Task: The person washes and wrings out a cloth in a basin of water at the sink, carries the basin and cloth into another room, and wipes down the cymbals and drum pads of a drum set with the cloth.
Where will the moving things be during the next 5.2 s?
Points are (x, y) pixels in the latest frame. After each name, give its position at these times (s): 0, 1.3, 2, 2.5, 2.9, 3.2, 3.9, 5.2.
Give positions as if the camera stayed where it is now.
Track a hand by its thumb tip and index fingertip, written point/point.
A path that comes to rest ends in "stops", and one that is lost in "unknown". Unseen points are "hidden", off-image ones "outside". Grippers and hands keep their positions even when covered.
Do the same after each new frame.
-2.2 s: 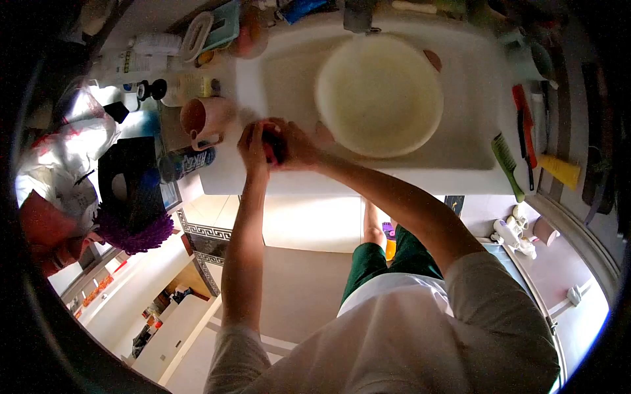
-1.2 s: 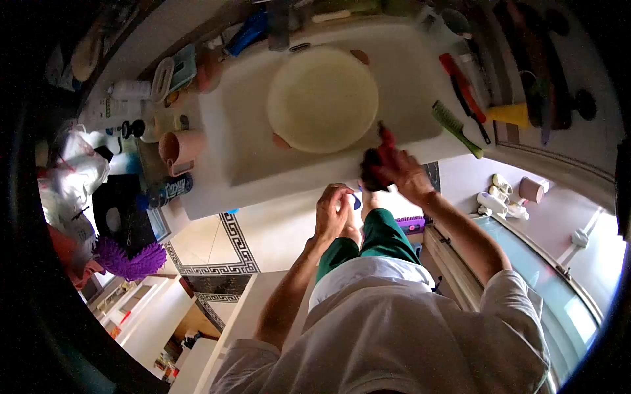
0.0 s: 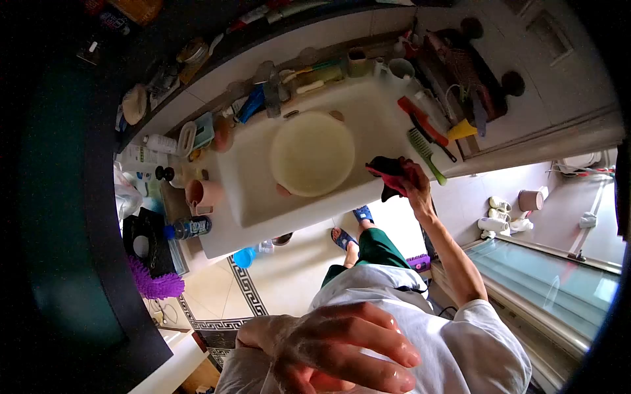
pink cloth with dark edging: (390, 174) (405, 135) (349, 200) (297, 246) (314, 243) (319, 237) (308, 257) (348, 313)
left hand: outside (366, 205)/(366, 185) (340, 217)/(329, 208) (233, 296)/(237, 270) (273, 269)/(275, 256) (270, 286)/(275, 274) (288, 288)/(277, 277) (351, 324)/(346, 317)
right hand: (401, 176)/(402, 164) (415, 133)/(414, 104) (380, 189)/(367, 163) (374, 174)/(357, 141) (348, 180)/(339, 178) (357, 197)/(357, 179) (331, 217)/(331, 208) (292, 108)/(277, 104)

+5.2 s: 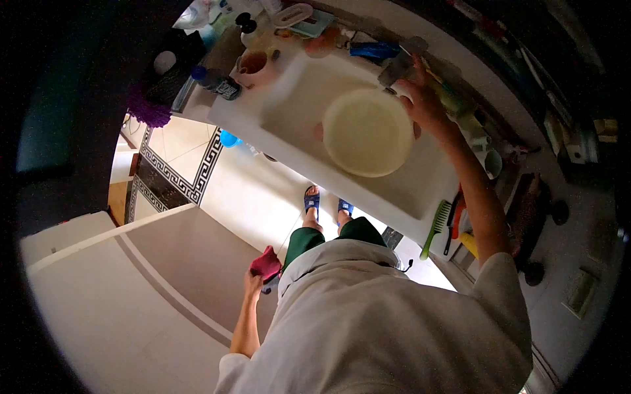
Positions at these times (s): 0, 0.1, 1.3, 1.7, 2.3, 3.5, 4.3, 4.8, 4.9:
pink cloth with dark edging: (266, 266) (267, 262) (273, 265) (274, 266) (277, 274) (237, 276) (211, 268) (184, 265) (169, 252)
white basin with pink handles: (368, 132) (368, 132) (368, 132) (368, 132) (368, 132) (376, 143) (229, 194) (136, 150) (126, 142)
metal faucet lever: (407, 55) (407, 55) (407, 55) (407, 53) (393, 69) (401, 61) hidden hidden hidden
left hand: (260, 276)/(261, 267) (262, 271)/(263, 262) (265, 275)/(268, 263) (265, 276)/(268, 264) (268, 285)/(270, 273) (230, 281)/(233, 272) (210, 277)/(210, 274) (181, 268)/(183, 264) (166, 255)/(169, 254)
right hand: (404, 96)/(399, 81) (404, 96)/(399, 81) (406, 98)/(399, 80) (405, 99)/(399, 80) (400, 102)/(397, 91) (393, 183)/(397, 184) (260, 222)/(264, 217) (149, 157)/(151, 155) (137, 147)/(138, 145)

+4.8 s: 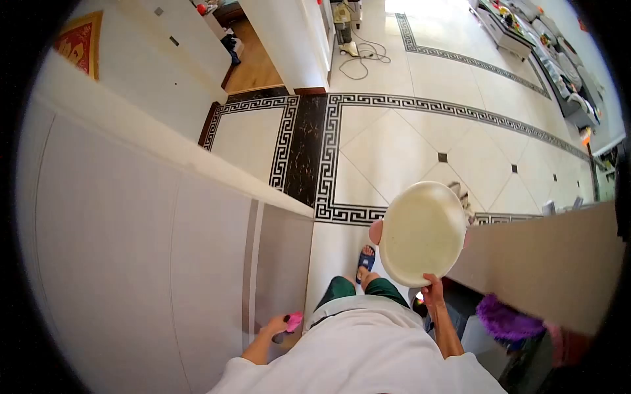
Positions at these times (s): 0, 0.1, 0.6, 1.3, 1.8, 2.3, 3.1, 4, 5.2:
pink cloth with dark edging: (292, 323) (294, 303) (325, 160) (387, 70) (472, 36) (529, 59) (577, 90) (592, 119) hidden
white basin with pink handles: (422, 233) (425, 203) (458, 110) (514, 85) (551, 97) (574, 117) (602, 138) (616, 172) hidden
left hand: (287, 323)/(288, 317) (289, 304)/(290, 299) (314, 166)/(314, 164) (387, 64)/(382, 67) (471, 38)/(468, 39) (526, 57)/(521, 53) (576, 90)/(575, 89) (592, 118)/(590, 115) (616, 170)/(614, 167)
right hand: (425, 275)/(426, 271) (432, 244)/(433, 242) (463, 141)/(463, 141) (513, 98)/(514, 100) (542, 100)/(546, 102) (571, 118)/(570, 119) (600, 134)/(601, 135) (616, 166)/(616, 168) unknown

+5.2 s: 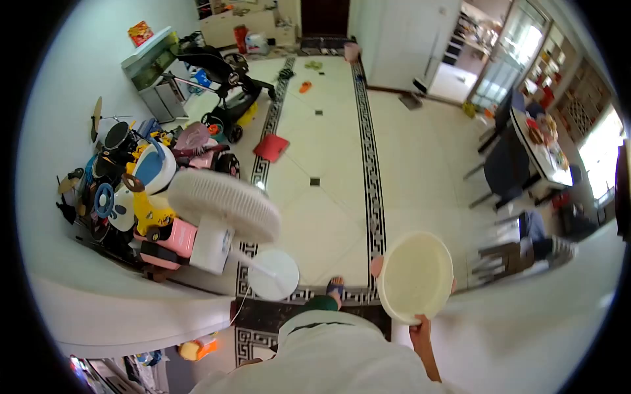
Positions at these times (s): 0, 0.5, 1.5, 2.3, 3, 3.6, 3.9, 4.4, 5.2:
pink cloth with dark edging: hidden (300, 259) (276, 86) (277, 75) (263, 62) (248, 52) (241, 54) (253, 55) (236, 59)
white basin with pink handles: (415, 278) (414, 151) (339, 44) (288, 24) (252, 26) (228, 42) (226, 58) (225, 77) (226, 80)
left hand: (266, 349)/(257, 350) (317, 261)/(309, 269) (277, 87)/(273, 93) (279, 72)/(277, 78) (266, 58)/(267, 63) (250, 47)/(253, 49) (243, 49)/(245, 49) (252, 50)/(253, 49) (233, 81)/(233, 82)
right hand: (417, 316)/(420, 312) (427, 177)/(429, 177) (353, 51)/(353, 53) (299, 26)/(300, 27) (262, 23)/(262, 25) (236, 37)/(237, 39) (233, 52)/(234, 54) (231, 71)/(232, 73) (228, 75)/(224, 77)

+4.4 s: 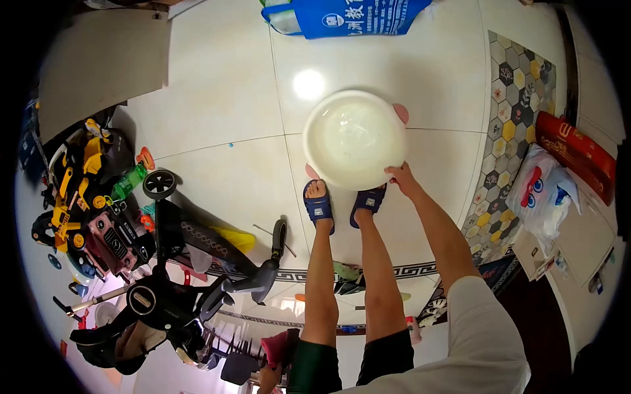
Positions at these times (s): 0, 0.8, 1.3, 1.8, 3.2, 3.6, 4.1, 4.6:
pink cloth with dark edging: (279, 349) (284, 318) (284, 308) (280, 309) (296, 369) (336, 390) (351, 386) (329, 378)
left hand: (281, 366)/(276, 369) (325, 180)/(319, 182) (321, 181)/(319, 181) (322, 180)/(322, 179) (302, 383)/(290, 387) outside outside (338, 393)/outside
right hand: (386, 167)/(386, 163) (414, 109)/(412, 87) (405, 93)/(393, 74) (413, 161)/(419, 145) (563, 249)/(561, 253) (560, 223)/(560, 222) (553, 224)/(555, 219) (569, 229)/(563, 221)

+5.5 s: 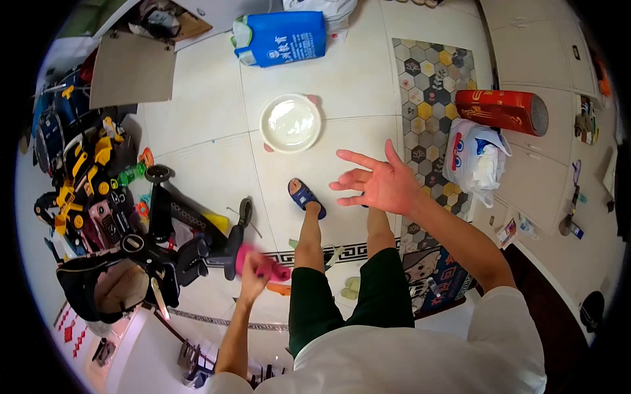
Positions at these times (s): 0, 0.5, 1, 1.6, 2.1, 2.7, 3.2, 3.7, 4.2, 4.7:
pink cloth with dark edging: (262, 266) (329, 174) (402, 187) (434, 198) (435, 208) (416, 207) (413, 222) (412, 213) (386, 218) (258, 262)
left hand: (270, 271)/(263, 257) (366, 188)/(368, 173) (409, 184)/(409, 178) (432, 179)/(433, 181) (439, 191)/(436, 190) (419, 200)/(418, 195) (419, 220)/(413, 217) (420, 215)/(416, 212) (372, 202)/(376, 205) (246, 266)/(253, 255)
right hand: (390, 138)/(338, 155) (421, 158)/(370, 182) (462, 168)/(424, 174) (477, 168)/(451, 164) (438, 176)/(442, 192) (487, 173)/(486, 179) (488, 173)/(492, 171) (489, 181)/(496, 175) (401, 217)/(390, 206) (257, 260)/(260, 236)

